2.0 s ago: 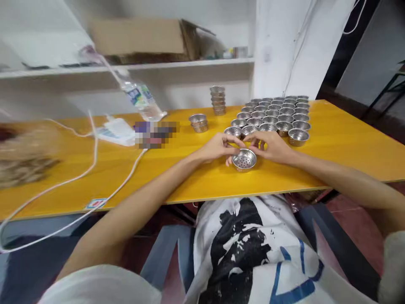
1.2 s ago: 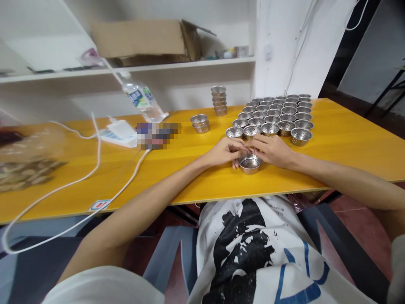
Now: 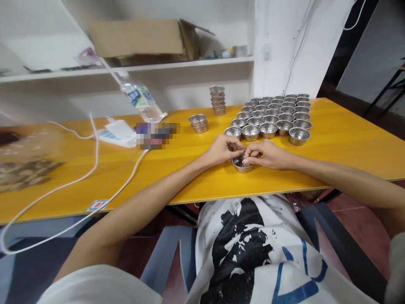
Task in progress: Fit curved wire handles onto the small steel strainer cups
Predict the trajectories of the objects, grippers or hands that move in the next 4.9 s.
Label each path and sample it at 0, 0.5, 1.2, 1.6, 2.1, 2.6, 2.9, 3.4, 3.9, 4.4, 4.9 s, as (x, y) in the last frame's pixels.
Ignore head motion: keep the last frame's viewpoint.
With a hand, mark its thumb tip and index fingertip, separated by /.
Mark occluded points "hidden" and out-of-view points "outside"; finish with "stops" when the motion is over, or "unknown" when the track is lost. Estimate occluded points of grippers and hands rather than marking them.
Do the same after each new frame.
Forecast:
perforated steel strainer cup: (243, 164) (242, 163) (243, 163) (246, 159) (284, 123) (282, 139) (280, 140) (283, 136) stops
perforated steel strainer cup: (198, 121) (198, 121) (198, 121) (198, 121) (198, 121) (198, 121) (198, 121) (199, 121) (199, 121) (225, 126) (234, 155)
left hand: (248, 155)/(243, 153) (245, 153)/(243, 153) (246, 152)/(240, 155) (245, 145)/(239, 151) (271, 161)/(275, 149) (263, 162)/(269, 155) (253, 137)/(254, 137) unknown
right hand: (242, 162)/(247, 161) (242, 163)/(247, 162) (246, 162)/(250, 161) (253, 157)/(246, 150) (280, 118)/(282, 115) (281, 129)/(277, 129) (281, 129)/(277, 129) (249, 160)/(245, 157) (253, 155)/(248, 156) (254, 146)/(251, 147) (249, 155)/(249, 156)

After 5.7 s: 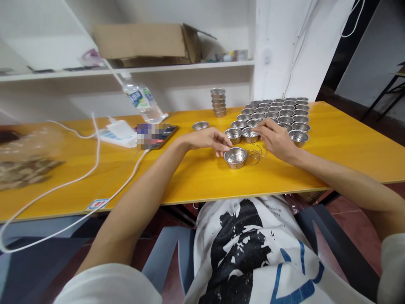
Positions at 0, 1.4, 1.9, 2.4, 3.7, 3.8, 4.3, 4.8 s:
curved wire handle: (251, 134) (245, 140) (242, 152) (242, 152) (241, 155) (240, 156) (239, 156) (239, 153)
left hand: (229, 153)/(231, 150) (246, 148)/(242, 146) (243, 153)/(242, 150) (241, 152)/(242, 149) (243, 154)/(244, 154) stops
right hand: (258, 131)/(248, 133) (252, 137)/(248, 135) (246, 150)/(241, 152) (246, 151)/(240, 153) (240, 163)/(244, 163) (239, 165)/(243, 164) (237, 166)/(244, 165) (250, 141)/(246, 144)

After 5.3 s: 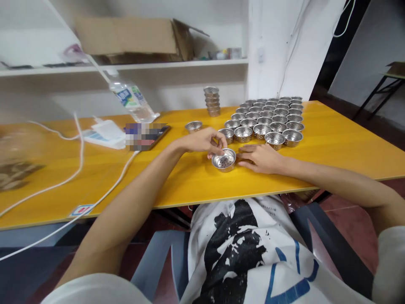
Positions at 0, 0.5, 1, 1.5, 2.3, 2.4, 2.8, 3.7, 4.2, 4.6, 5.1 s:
perforated steel strainer cup: (224, 160) (247, 140) (253, 141) stops
perforated steel strainer cup: (194, 127) (194, 127) (194, 127) (194, 127) (194, 127) (194, 127) (194, 127) (194, 128) (209, 115) (208, 120) (201, 116)
left hand: (224, 157)/(224, 151) (242, 142)/(239, 132) (253, 146)/(249, 141) (250, 148)/(251, 146) (250, 145)/(252, 141) (250, 145)/(253, 142) (236, 131)/(235, 119) (201, 131)/(196, 132) (214, 121)/(203, 120) (216, 129)/(207, 120) (210, 126)/(198, 117)
right hand: (239, 162)/(237, 158) (239, 173)/(234, 170) (253, 132)/(258, 140) (265, 128)/(263, 130) (271, 169)/(266, 175) (272, 173)/(261, 176) (274, 117)/(272, 118) (247, 172)/(240, 173) (247, 165)/(245, 169) (246, 161)/(246, 167) (246, 159)/(245, 164)

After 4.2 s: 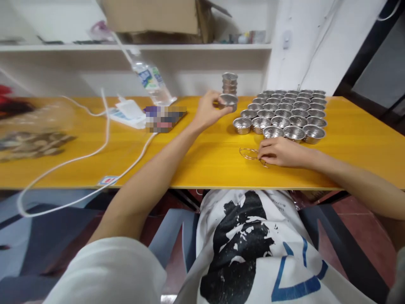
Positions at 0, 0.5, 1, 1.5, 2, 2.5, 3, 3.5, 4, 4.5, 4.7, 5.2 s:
perforated steel strainer cup: (228, 102) (226, 107) (219, 104) (224, 105) (230, 106) (249, 112) (241, 115) (250, 120) (250, 127) (247, 119) (244, 116) (242, 117)
curved wire handle: hidden hidden hidden hidden (275, 125) (255, 116) (251, 121) (256, 122) (256, 126) (249, 117) stops
left hand: (231, 109)/(221, 107) (233, 118)/(224, 107) (227, 114)/(215, 103) unknown
right hand: (261, 157)/(258, 161) (262, 153)/(260, 159) (263, 150)/(261, 156) (266, 149)/(269, 161) (280, 128)/(270, 128) (266, 114)/(259, 111) (251, 117)/(247, 115) (256, 117)/(252, 118) (253, 114)/(254, 118) (254, 116)/(251, 114) (251, 117)/(252, 117) (250, 115)/(254, 128)

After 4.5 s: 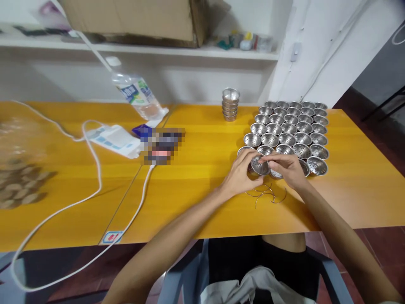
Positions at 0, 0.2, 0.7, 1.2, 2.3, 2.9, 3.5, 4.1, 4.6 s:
perforated steel strainer cup: (230, 95) (230, 95) (230, 95) (230, 95) (230, 95) (230, 95) (230, 95) (232, 96) (238, 125)
left hand: (262, 175)/(263, 156) (262, 173)/(260, 155) (262, 172)/(255, 150) (262, 173)/(258, 153) (259, 177)/(263, 151) (255, 180)/(267, 165) (261, 182)/(268, 158) (242, 102)/(231, 100) (266, 151)/(246, 132)
right hand: (267, 164)/(262, 160) (264, 168)/(264, 163) (263, 162)/(265, 171) (261, 162)/(267, 173) (254, 217)/(245, 202) (260, 207)/(254, 205) (261, 207)/(255, 205) (263, 202)/(256, 203) (265, 196)/(259, 197)

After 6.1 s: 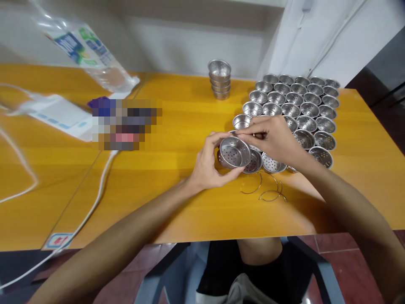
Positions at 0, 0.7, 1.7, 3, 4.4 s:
perforated steel strainer cup: (234, 153) (238, 155) (224, 147) (226, 150) (231, 152)
curved wire handle: (235, 140) (239, 143) (229, 146) (231, 147) (236, 148)
left hand: (244, 170)/(231, 136) (239, 166)/(242, 146) (240, 160)/(229, 135) (241, 164)/(230, 139) (244, 174)/(231, 140)
right hand: (238, 133)/(236, 140) (236, 133)/(236, 135) (226, 158)/(238, 150) (228, 162)/(241, 155) (232, 160)/(244, 156)

